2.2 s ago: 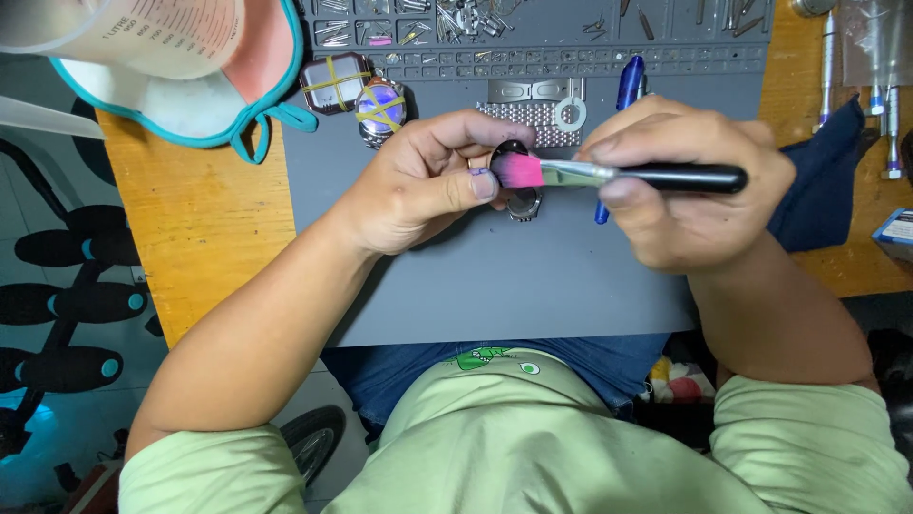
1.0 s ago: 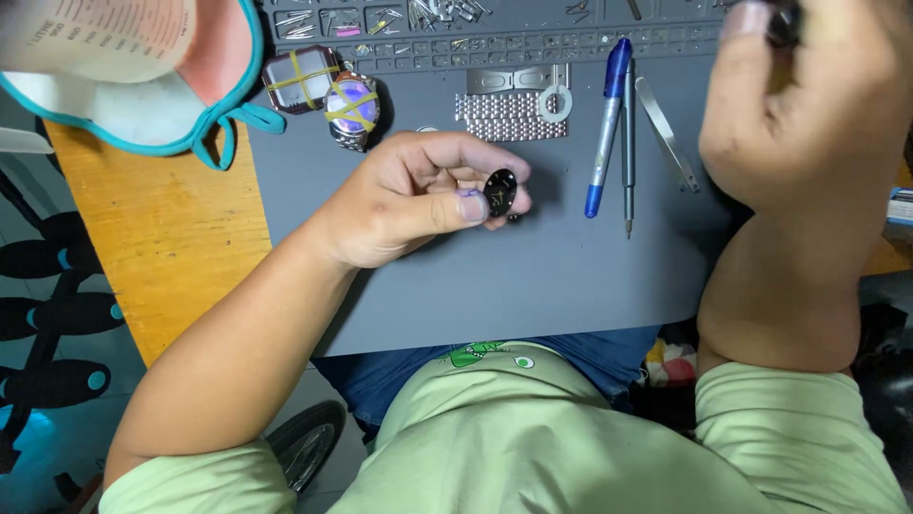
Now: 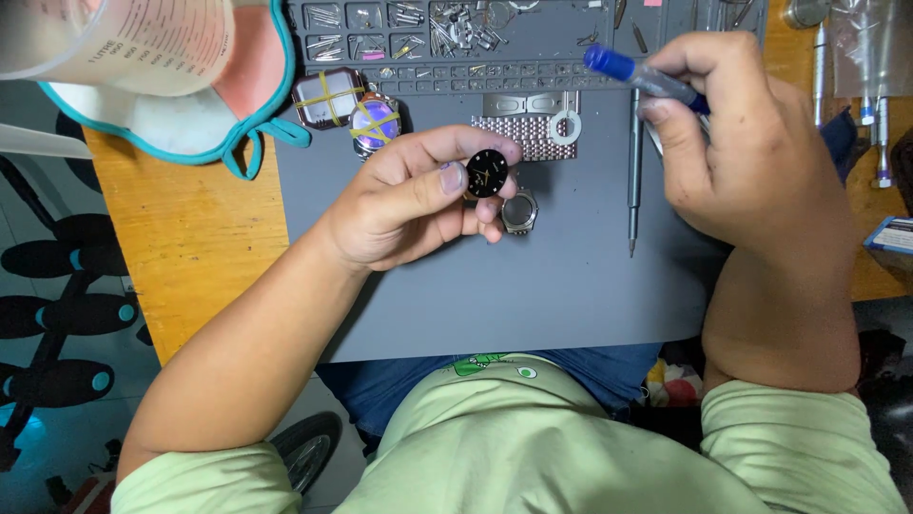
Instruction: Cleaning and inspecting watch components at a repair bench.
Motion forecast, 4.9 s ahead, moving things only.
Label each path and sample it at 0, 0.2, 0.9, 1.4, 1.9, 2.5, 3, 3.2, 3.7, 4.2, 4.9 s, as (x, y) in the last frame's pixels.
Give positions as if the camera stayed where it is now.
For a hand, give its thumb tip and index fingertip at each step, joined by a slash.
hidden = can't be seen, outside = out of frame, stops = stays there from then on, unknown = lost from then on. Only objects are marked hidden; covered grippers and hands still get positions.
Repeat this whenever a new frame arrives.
black watch dial: (486, 173) (482, 181) (506, 207) (519, 222) (515, 220) stops
blue and silver marker pen: (671, 90) (622, 82) (721, 125) (680, 256) (666, 260) (661, 260) stops
blue pen cap: (609, 63) (590, 31) (614, 153) stops
left hand: (456, 181)/(509, 152) (452, 185)/(508, 160) (475, 220)/(524, 191) (492, 236)/(531, 209) (491, 234)/(527, 208) stops
right hand: (656, 105)/(655, 66) (622, 101)/(597, 83) (718, 151)/(728, 97) (603, 265)/(616, 234) (584, 269)/(604, 229) (584, 269)/(607, 228) (587, 268)/(605, 234) (587, 273)/(601, 235) (585, 272)/(597, 239) stops

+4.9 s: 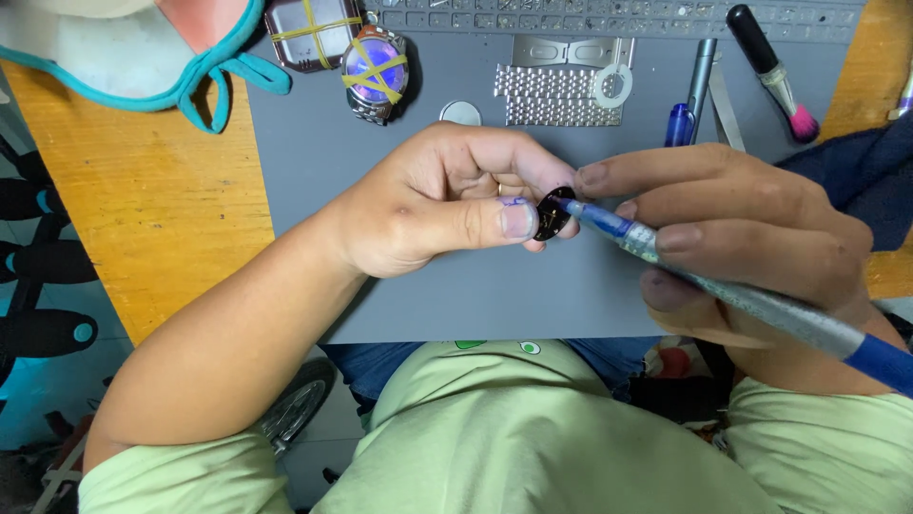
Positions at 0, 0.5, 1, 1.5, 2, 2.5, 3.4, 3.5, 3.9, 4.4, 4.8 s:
black watch dial: (553, 213) (553, 215) (553, 217) (543, 237) (546, 233) (544, 230) stops
blue and silver marker pen: (745, 296) (747, 300) (748, 300) (749, 319) (735, 326) (734, 318) (730, 322) (730, 321) (731, 322) (745, 311) (742, 316)
left hand: (523, 229)/(565, 207) (522, 231)/(568, 206) (520, 233)/(567, 204) (506, 254)/(569, 221) (514, 252)/(569, 223) (511, 247)/(569, 217) (513, 246)/(566, 217) (512, 247)/(566, 215) (515, 244)/(567, 216) stops
right hand: (635, 288)/(653, 250) (635, 288)/(658, 254) (638, 291)/(688, 251) (644, 307)/(722, 274) (628, 312)/(654, 274) (632, 317)/(654, 269) (626, 310)/(655, 273) (623, 309)/(654, 271) (626, 309)/(656, 270) (638, 287)/(705, 273) (632, 281)/(687, 270)

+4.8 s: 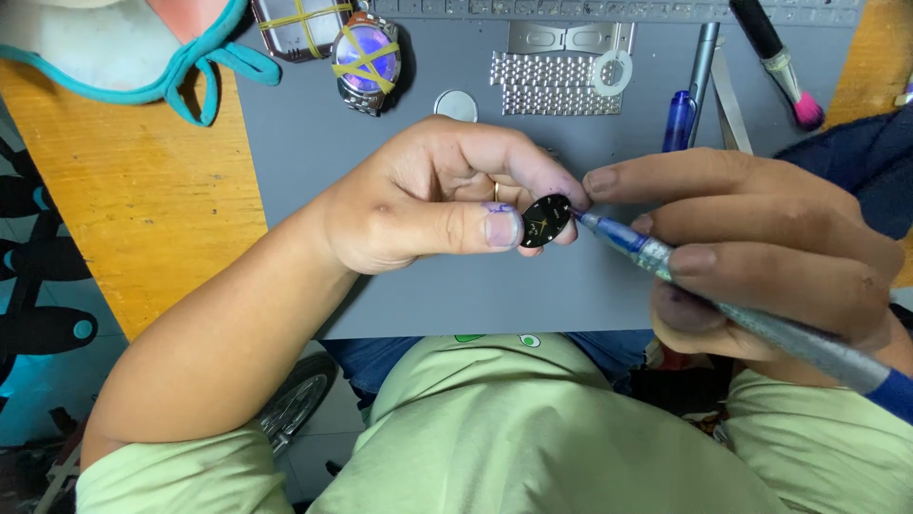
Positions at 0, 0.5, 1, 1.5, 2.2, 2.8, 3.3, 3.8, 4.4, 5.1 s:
blue and silver marker pen: (749, 316) (746, 316) (745, 314) (745, 318) (748, 317) (747, 316) (751, 314) (749, 314) (766, 305) (761, 306)
left hand: (509, 235)/(569, 204) (506, 233)/(566, 201) (511, 234)/(566, 201) (512, 234)/(567, 203) (509, 235)/(568, 203) (511, 232)/(571, 201) (512, 233)/(570, 200) (507, 239)/(571, 200) (503, 245)/(562, 171) (508, 247)/(561, 168)
right hand: (635, 278)/(692, 268) (630, 283)/(682, 268) (630, 278)/(686, 268) (629, 291)/(681, 264) (635, 281)/(705, 272) (636, 281)/(691, 269) (636, 289)/(705, 266) (638, 286)/(713, 270) (645, 273)/(723, 264) (648, 283)/(688, 263)

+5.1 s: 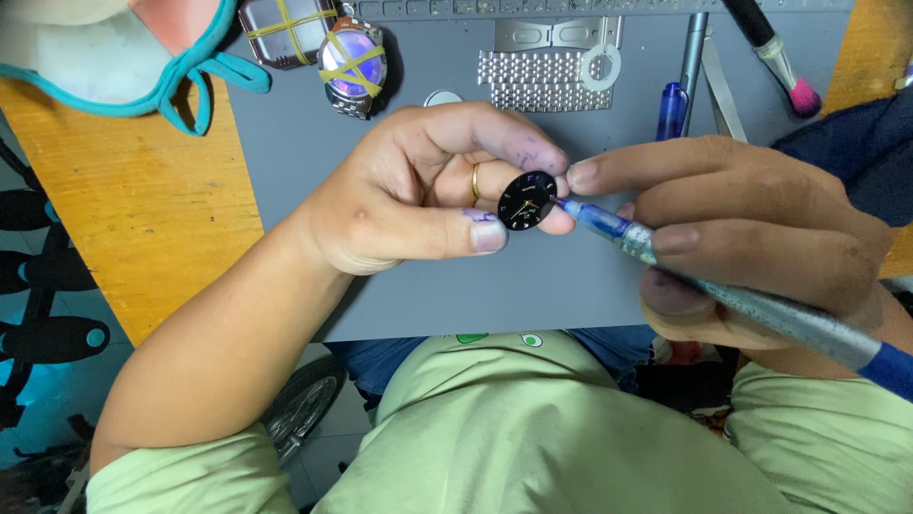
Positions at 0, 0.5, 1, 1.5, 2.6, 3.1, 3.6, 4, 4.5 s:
right hand: (629, 277)/(666, 256) (625, 278)/(660, 258) (629, 278)/(666, 256) (627, 281)/(664, 257) (620, 271)/(671, 259) (629, 257)/(680, 248) (631, 272)/(694, 244) (628, 275)/(689, 245) (626, 272)/(675, 252)

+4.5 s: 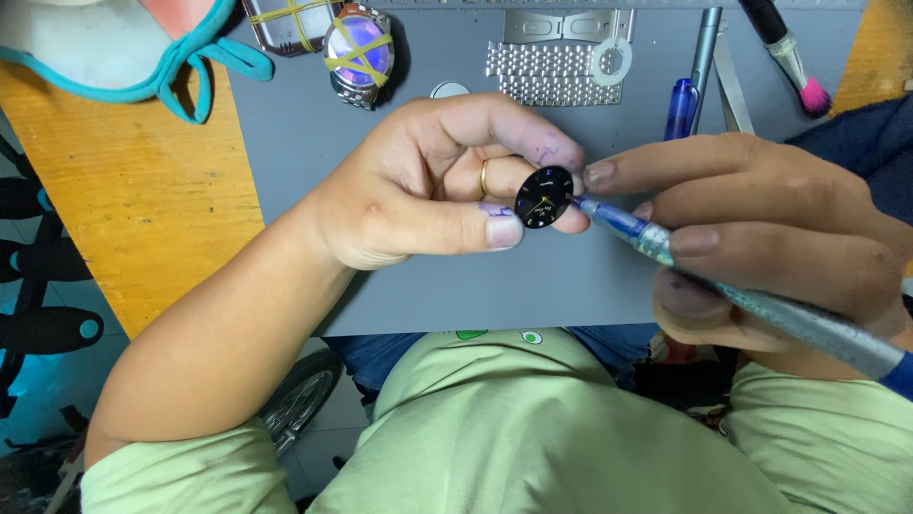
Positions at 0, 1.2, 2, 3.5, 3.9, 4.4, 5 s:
black watch dial: (544, 197) (550, 181) (539, 147) (545, 179) stops
blue and silver marker pen: (746, 296) (811, 266) (823, 218) (760, 273) (755, 271) stops
left hand: (506, 237)/(557, 162) (516, 226)/(557, 142) (485, 143)/(537, 89) (499, 199)/(555, 133) (501, 195)/(557, 127) stops
right hand: (639, 271)/(693, 251) (717, 217)/(797, 222) (732, 176)/(782, 171) (650, 260)/(698, 222) (641, 243)/(688, 217) (647, 248)/(700, 216) (642, 236)/(709, 211)

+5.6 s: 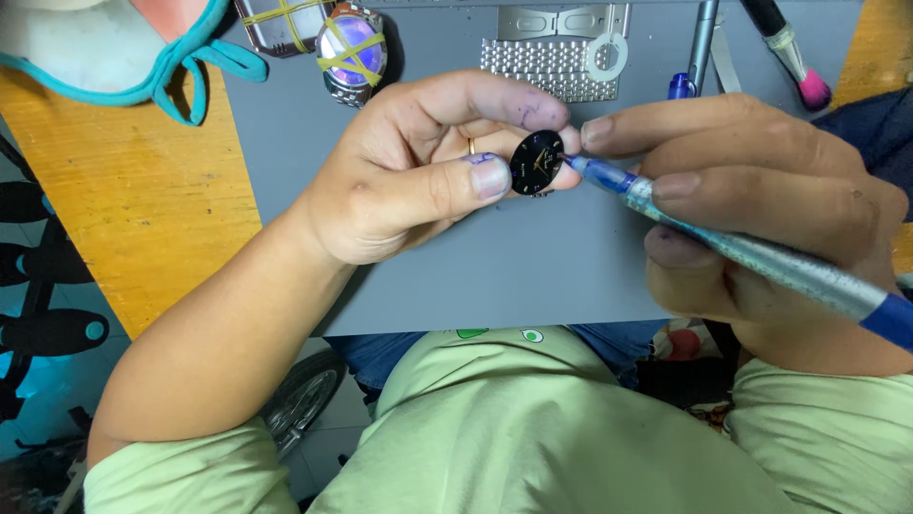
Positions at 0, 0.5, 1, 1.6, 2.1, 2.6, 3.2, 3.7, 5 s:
blue and silver marker pen: (743, 248) (745, 248) (743, 249) (746, 252) (744, 258) (745, 249) (745, 249) (749, 251) (760, 259)
right hand: (627, 224)/(678, 197) (629, 223)/(688, 196) (630, 226)/(681, 195) (626, 228)/(670, 195) (629, 232)/(664, 203) (625, 236)/(671, 201) (620, 236)/(665, 200) (628, 235)/(670, 203) (637, 241)/(681, 206)

